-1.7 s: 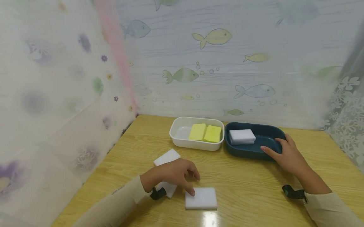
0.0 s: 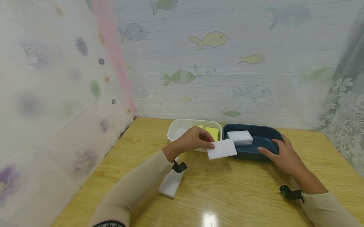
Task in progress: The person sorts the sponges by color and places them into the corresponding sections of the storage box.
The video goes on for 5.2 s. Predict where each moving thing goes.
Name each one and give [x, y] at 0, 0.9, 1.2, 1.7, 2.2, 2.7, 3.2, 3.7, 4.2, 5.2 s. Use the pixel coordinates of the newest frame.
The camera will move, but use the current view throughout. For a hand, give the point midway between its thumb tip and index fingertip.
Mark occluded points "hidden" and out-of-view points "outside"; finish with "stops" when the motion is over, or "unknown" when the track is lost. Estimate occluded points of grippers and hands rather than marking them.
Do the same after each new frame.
white sponge: [222, 149] [235, 131] [237, 130] [240, 131] stops
left hand: [212, 146] [226, 128] [229, 127] [232, 127] [234, 129] [237, 131] [234, 134] [235, 135] [216, 134] [171, 148]

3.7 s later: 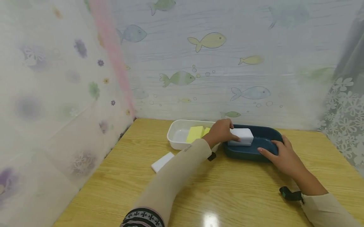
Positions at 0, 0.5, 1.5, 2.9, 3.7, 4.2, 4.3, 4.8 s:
white sponge: [162, 162] [162, 162] [162, 162] [166, 163] [166, 162] [167, 156] [167, 155] [172, 153]
left hand: [234, 135] [215, 135] [170, 148] [162, 164] [162, 159] [163, 153] [164, 152] [168, 149]

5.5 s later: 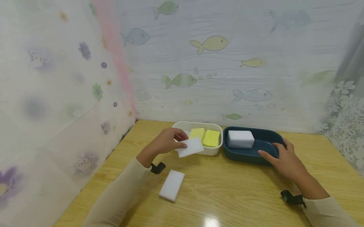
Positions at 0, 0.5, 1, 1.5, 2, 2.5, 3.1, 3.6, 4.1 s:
white sponge: [191, 147] [201, 143] [214, 138] [225, 137] [234, 139] [239, 143] [239, 147] [245, 148] [243, 150]
left hand: [186, 144] [197, 139] [209, 134] [220, 133] [229, 135] [237, 138] [236, 141] stops

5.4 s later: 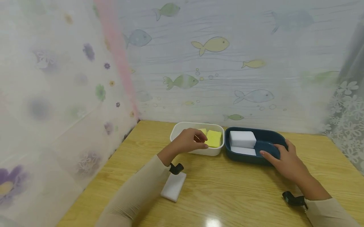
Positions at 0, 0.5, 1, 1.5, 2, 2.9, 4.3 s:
white sponge: [173, 187] [173, 187] [173, 187] [173, 186] [178, 184] [188, 175] [210, 154]
left hand: [205, 145] [190, 158] [184, 168] [179, 175] [180, 173] [181, 166] [197, 148]

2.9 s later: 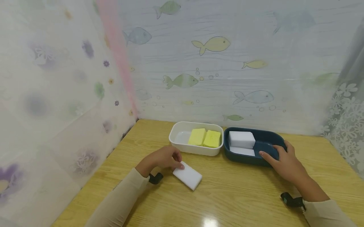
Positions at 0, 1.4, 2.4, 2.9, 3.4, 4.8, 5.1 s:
white sponge: [188, 175] [208, 154] [219, 142] [227, 140] [237, 142] [245, 149] [245, 149]
left hand: [180, 165] [196, 148] [208, 136] [215, 134] [226, 137] [232, 145] [232, 146]

